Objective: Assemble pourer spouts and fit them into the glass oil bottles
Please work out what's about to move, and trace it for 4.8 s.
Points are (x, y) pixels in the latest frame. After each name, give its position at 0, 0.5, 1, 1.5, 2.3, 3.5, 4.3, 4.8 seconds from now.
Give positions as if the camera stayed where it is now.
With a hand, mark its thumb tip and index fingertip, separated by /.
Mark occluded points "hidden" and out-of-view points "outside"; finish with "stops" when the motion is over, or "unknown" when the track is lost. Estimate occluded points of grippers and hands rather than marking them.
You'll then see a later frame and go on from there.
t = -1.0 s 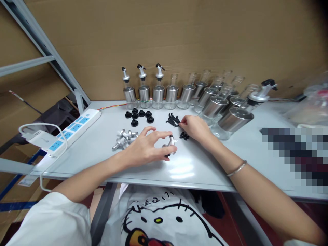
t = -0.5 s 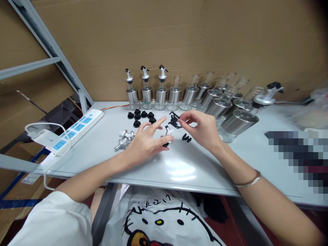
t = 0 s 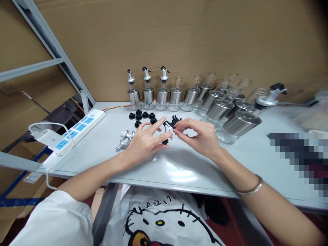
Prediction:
left hand: (167, 145)/(171, 135) (167, 144)/(170, 135) (168, 146)/(172, 136) (167, 147)/(172, 140) (169, 149)/(173, 137) (171, 151)/(171, 137) (170, 152)/(169, 135) (170, 154)/(170, 138)
right hand: (176, 130)/(178, 134) (176, 131)/(174, 133) (176, 132)/(174, 129) (177, 134)/(166, 125) (175, 135)/(171, 130) (174, 135)/(178, 140) (168, 139)/(172, 143) (168, 144)/(179, 146)

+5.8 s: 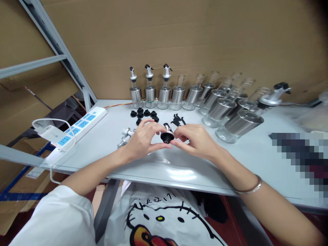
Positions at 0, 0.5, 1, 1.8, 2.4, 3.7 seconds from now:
silver pourer spout: (167, 134) (167, 138) (167, 138) (168, 141) (170, 136) (169, 137)
left hand: (172, 150)/(167, 132) (172, 148)/(169, 135) (173, 150)/(169, 135) (172, 150)/(172, 139) (171, 146)/(175, 132) (171, 147)/(178, 128)

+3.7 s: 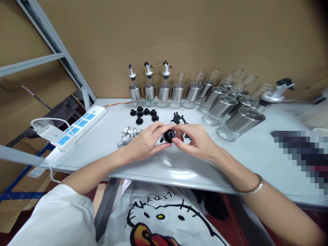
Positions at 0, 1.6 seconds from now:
silver pourer spout: (169, 136) (210, 111)
left hand: (171, 146)/(178, 126) (182, 82)/(181, 74)
right hand: (172, 138)/(172, 138) (205, 113)/(205, 105)

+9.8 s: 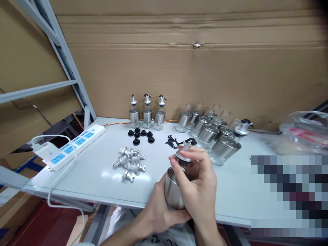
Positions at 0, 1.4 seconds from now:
silver pourer spout: (184, 154) (174, 105)
black spout lever: (189, 141) (177, 99)
glass oil bottle with steel sleeve: (175, 189) (170, 119)
right hand: (174, 158)/(178, 156) (169, 106)/(168, 106)

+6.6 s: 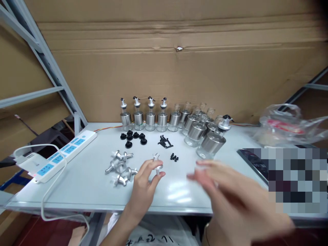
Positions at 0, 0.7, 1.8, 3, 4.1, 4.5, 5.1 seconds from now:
silver pourer spout: (157, 163) (155, 165) (157, 166) (159, 169) stops
small black spout cap: hidden (177, 159) (165, 175) (165, 159) stops
left hand: (160, 171)/(163, 166) (158, 171)/(161, 166) (158, 172)/(163, 167) (161, 175)/(165, 171) (162, 177)/(159, 156) (163, 177)/(161, 156) (164, 176)/(162, 157)

